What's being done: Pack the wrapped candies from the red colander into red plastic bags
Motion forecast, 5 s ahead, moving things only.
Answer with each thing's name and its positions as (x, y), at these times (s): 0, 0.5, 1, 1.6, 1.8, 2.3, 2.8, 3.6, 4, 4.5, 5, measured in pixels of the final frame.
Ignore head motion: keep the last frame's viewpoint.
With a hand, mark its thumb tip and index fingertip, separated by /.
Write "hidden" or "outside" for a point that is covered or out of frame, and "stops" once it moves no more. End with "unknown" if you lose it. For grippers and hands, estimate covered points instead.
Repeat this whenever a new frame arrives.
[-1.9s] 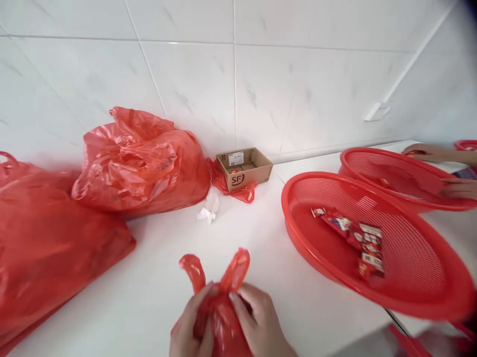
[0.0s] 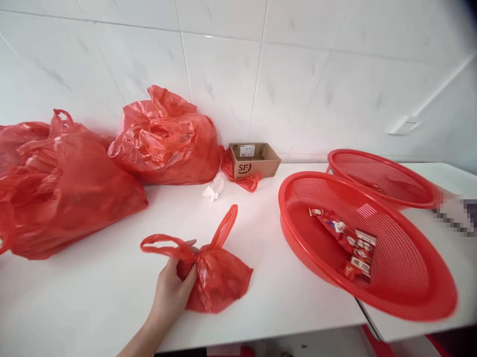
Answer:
small red plastic bag: (216, 277) (219, 270) (214, 271) (217, 273) (214, 273) (210, 277) (201, 295) outside outside outside outside
left hand: (197, 261)/(193, 243) (193, 258)/(184, 248) (196, 260)/(201, 243) (199, 261)/(202, 248) (198, 262)/(204, 249) (197, 270)/(210, 261) (176, 293)/(197, 292) (192, 297)/(180, 332) (171, 323)/(185, 319) outside/(161, 352) (147, 337)/(155, 326)

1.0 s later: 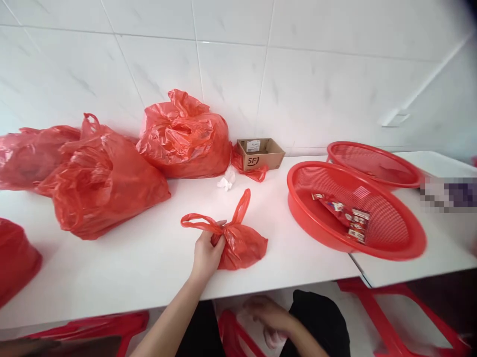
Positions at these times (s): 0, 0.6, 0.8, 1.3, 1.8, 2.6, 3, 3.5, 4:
small red plastic bag: (238, 244) (241, 244) (239, 244) (238, 245) (236, 253) (235, 301) (223, 286) (219, 294) (208, 324)
red plastic stool: (237, 335) (228, 352) stops
left hand: (223, 235)/(224, 223) (226, 235)/(227, 226) (225, 236)/(228, 226) (228, 238)/(236, 234) (223, 246)/(234, 250) (235, 248)/(228, 272) (228, 258)/(234, 260) (227, 285)/(221, 279) (208, 273)/(212, 266)
right hand: (246, 311)/(245, 312) (245, 209)/(244, 216) (241, 212)/(238, 217) (249, 210)/(245, 216) (243, 207)/(242, 217) (231, 231)/(229, 227) (242, 247)/(247, 245) (240, 275)/(230, 268) (221, 286)/(220, 283)

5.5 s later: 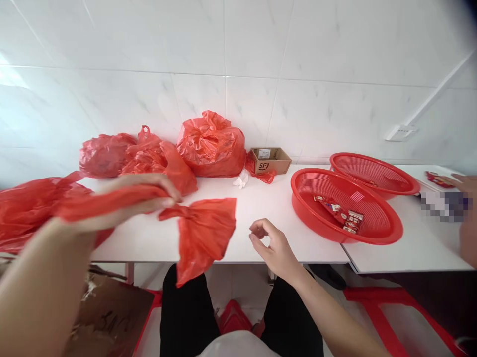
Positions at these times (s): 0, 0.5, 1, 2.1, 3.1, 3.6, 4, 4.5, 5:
small red plastic bag: hidden hidden hidden (241, 254) (245, 240) (245, 257) (252, 243) (249, 251) (263, 283)
red plastic colander: (344, 205) (344, 205) (344, 205) (344, 205) (344, 205) (344, 205) (344, 205) (344, 205) (326, 206)
right hand: (254, 237)/(253, 237) (257, 250)/(257, 253) (255, 250)/(254, 250) (243, 237)/(243, 230) (283, 243)/(279, 234) unknown

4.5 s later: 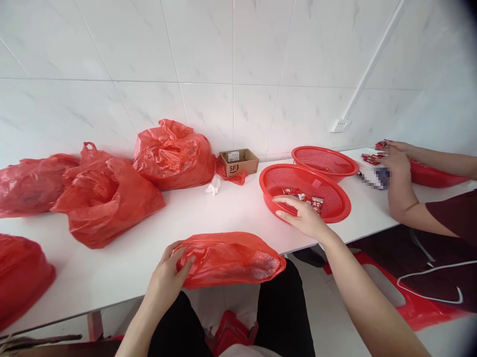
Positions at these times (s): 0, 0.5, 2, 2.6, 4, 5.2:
small red plastic bag: (227, 260) (243, 290) (215, 249) (219, 250) (224, 245) (209, 243)
long dark red candy bar: (317, 204) hidden (225, 241) (228, 247) stops
red cartoon-printed candy packet: (300, 197) (300, 197) (300, 197) hidden (289, 199) (218, 242)
red plastic colander: (304, 193) (289, 200) (285, 205) stops
left hand: (191, 255)/(191, 249) (204, 262)/(205, 259) (188, 248)/(185, 232) (189, 263)/(187, 243) (202, 247)/(194, 228) (183, 247)/(167, 225)
right hand: (277, 217)/(272, 206) (265, 204)/(256, 193) (241, 244)/(228, 222) (293, 217)/(285, 211) (287, 203)/(284, 202) (276, 195)/(275, 187)

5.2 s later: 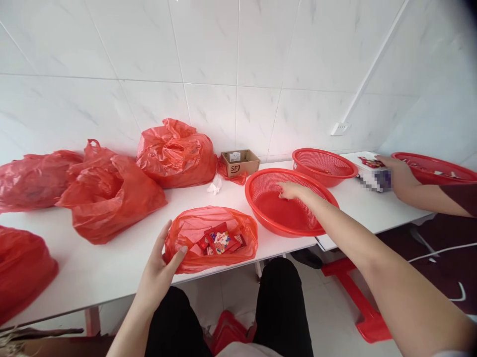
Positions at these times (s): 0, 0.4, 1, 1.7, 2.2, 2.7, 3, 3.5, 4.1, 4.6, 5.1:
small red plastic bag: (212, 239) (211, 240) (210, 243) (212, 242) (211, 242) (198, 249) (176, 265) (182, 337) (229, 308) (201, 280) (209, 264)
long dark red candy bar: (231, 245) (231, 245) (231, 245) (231, 245) (231, 245) (201, 255) hidden hidden hidden hidden hidden
tiny red and white candy: hidden (273, 205) hidden hidden (229, 220) hidden hidden hidden hidden hidden hidden
left hand: (187, 242)/(171, 221) (180, 247)/(160, 229) (176, 249)/(171, 233) (183, 249)/(174, 233) (181, 261)/(175, 260) (127, 266)/(122, 272) (71, 249)/(77, 239) (163, 258)/(159, 219) (240, 270)/(237, 258) (213, 225)/(212, 237) (201, 250)/(210, 259)
right hand: (277, 195)/(276, 187) (268, 205)/(268, 203) (283, 241)/(276, 222) unknown

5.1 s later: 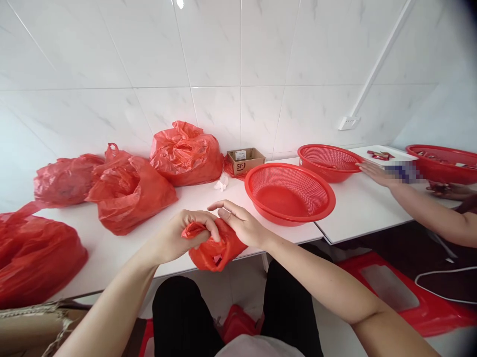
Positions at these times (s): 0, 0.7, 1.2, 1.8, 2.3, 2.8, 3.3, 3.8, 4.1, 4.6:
small red plastic bag: (217, 246) (222, 238) (221, 240) (225, 249) (220, 231) (219, 254) (217, 262) (212, 268) (232, 260) (223, 257)
red plastic colander: (330, 162) (330, 162) (330, 162) (330, 162) (330, 162) (330, 162) (330, 162) (321, 185) (292, 188) (291, 190)
left hand: (210, 234)/(218, 241) (196, 233)/(212, 216) (193, 213)/(211, 213) (218, 215)/(218, 235) (222, 230)/(226, 228) (213, 228)/(215, 224) (213, 233)/(217, 232) (206, 238)/(209, 235) (221, 234)/(224, 232) (217, 237)/(221, 229)
right hand: (221, 209)/(210, 210) (227, 195)/(243, 205) (214, 189)/(227, 189) (233, 199)/(231, 206) (233, 223)/(224, 215) (220, 233)/(220, 224) (232, 231)/(229, 236) (300, 194)/(300, 189) (262, 205)/(259, 195) (228, 230)/(225, 230)

